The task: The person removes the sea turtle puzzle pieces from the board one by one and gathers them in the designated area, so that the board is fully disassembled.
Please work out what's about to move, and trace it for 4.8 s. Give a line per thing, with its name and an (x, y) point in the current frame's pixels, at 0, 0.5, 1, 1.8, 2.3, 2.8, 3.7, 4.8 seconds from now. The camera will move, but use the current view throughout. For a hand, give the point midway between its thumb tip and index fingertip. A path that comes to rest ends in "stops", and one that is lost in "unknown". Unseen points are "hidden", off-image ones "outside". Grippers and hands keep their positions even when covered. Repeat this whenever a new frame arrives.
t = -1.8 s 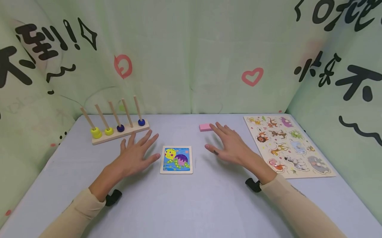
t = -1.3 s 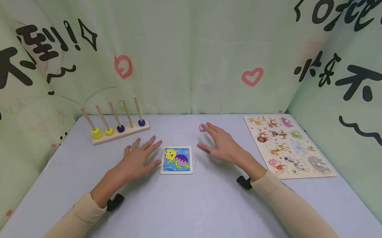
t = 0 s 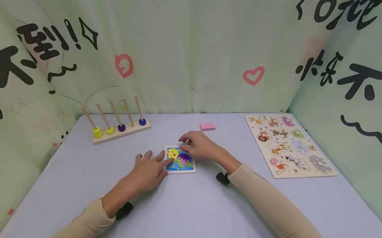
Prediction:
right hand: (185, 145) (181, 147) (177, 149) stops

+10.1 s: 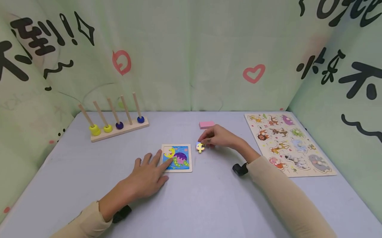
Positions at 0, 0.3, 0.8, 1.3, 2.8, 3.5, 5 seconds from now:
right hand: (205, 142) (206, 143) (206, 144) (206, 143) (183, 144) (179, 146) (178, 147)

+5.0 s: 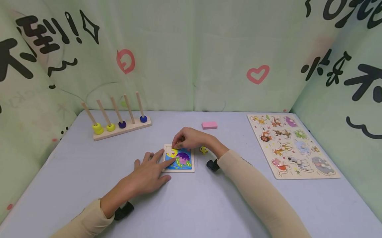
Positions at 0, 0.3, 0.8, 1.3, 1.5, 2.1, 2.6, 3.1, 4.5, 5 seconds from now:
blue and yellow puzzle piece: (179, 150) (179, 150) (179, 150) (178, 150) (178, 149) (179, 148) (193, 147) (211, 148) (215, 149) (215, 149)
right hand: (181, 147) (180, 147) (180, 147) (182, 145) (181, 145) (183, 143) (196, 142) (213, 144) (218, 144) (218, 144)

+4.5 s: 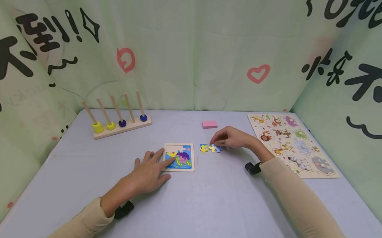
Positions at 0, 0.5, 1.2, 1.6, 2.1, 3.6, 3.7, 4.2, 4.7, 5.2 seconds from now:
right hand: (218, 144) (218, 144) (218, 143) (211, 141) (196, 143) (188, 147) stops

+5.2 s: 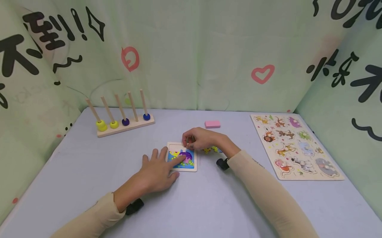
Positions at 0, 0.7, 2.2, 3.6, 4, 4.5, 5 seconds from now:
blue corner puzzle piece with pink spot: (190, 149) (190, 149) (190, 147) (232, 149) stops
right hand: (193, 147) (193, 147) (196, 145) (236, 144) stops

